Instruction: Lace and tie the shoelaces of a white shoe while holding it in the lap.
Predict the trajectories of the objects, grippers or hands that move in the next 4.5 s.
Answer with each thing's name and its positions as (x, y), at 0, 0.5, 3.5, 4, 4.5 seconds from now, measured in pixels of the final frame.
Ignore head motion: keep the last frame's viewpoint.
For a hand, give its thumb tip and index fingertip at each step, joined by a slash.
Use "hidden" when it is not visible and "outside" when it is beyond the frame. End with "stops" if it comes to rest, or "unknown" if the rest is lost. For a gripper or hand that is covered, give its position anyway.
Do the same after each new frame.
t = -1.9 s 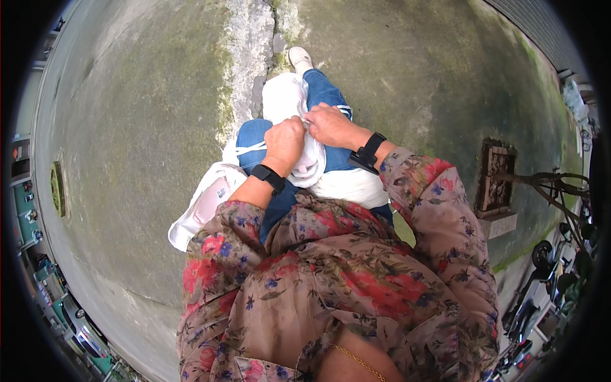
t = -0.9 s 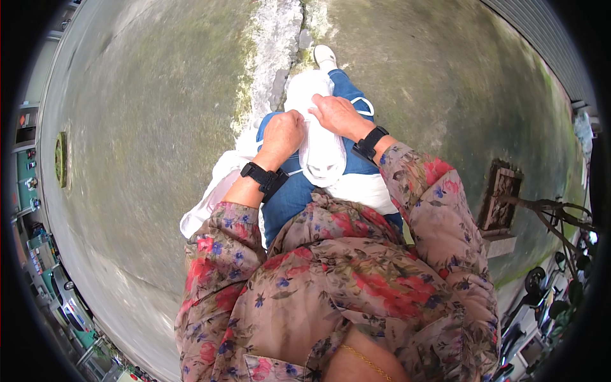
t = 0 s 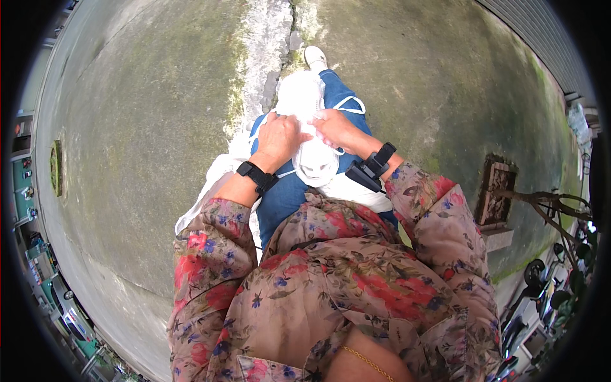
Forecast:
white sneaker: (309, 136) (305, 141) (311, 133) (314, 138) (316, 121)
flat white shoelace: (347, 100) (338, 103) hidden (356, 45) (406, 109)
left hand: (297, 133)/(292, 129) (290, 131)/(288, 132) (319, 103)/(325, 88) (332, 110)/(341, 95) (350, 165)/(356, 168)
right hand: (310, 120)/(313, 134) (302, 131)/(307, 132) unknown

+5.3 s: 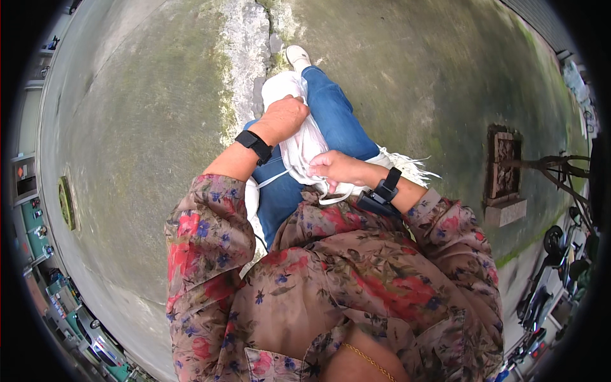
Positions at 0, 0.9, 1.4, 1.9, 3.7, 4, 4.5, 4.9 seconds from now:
white sneaker: (302, 141) (298, 132) (300, 133) (304, 127) (298, 134) (299, 134) (303, 136) (298, 132)
flat white shoelace: (320, 177) (305, 152) (308, 129) (312, 107) (316, 110) (314, 115) (311, 111) (305, 96)
left hand: (300, 116)/(302, 114) (289, 95)/(287, 95) (287, 117)/(289, 115) (98, 134)/(101, 132) (280, 130)/(273, 134) (281, 141)/(277, 138) (296, 123)/(292, 118) (292, 103)/(287, 100)

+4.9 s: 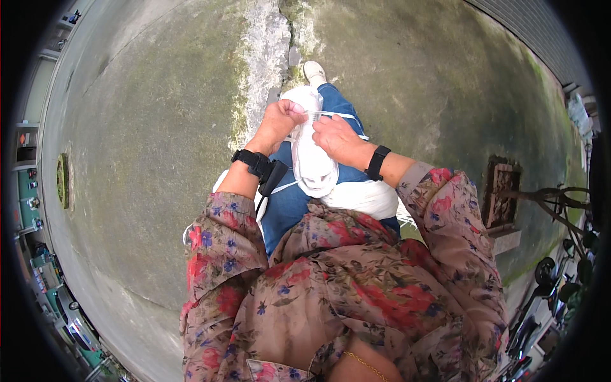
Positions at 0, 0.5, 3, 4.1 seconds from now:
flat white shoelace: (320, 114) (419, 116) (349, 109) (329, 140)
left hand: (307, 118)/(303, 115) (297, 115)/(291, 118) (192, 76)/(202, 85) (287, 147)/(285, 149)

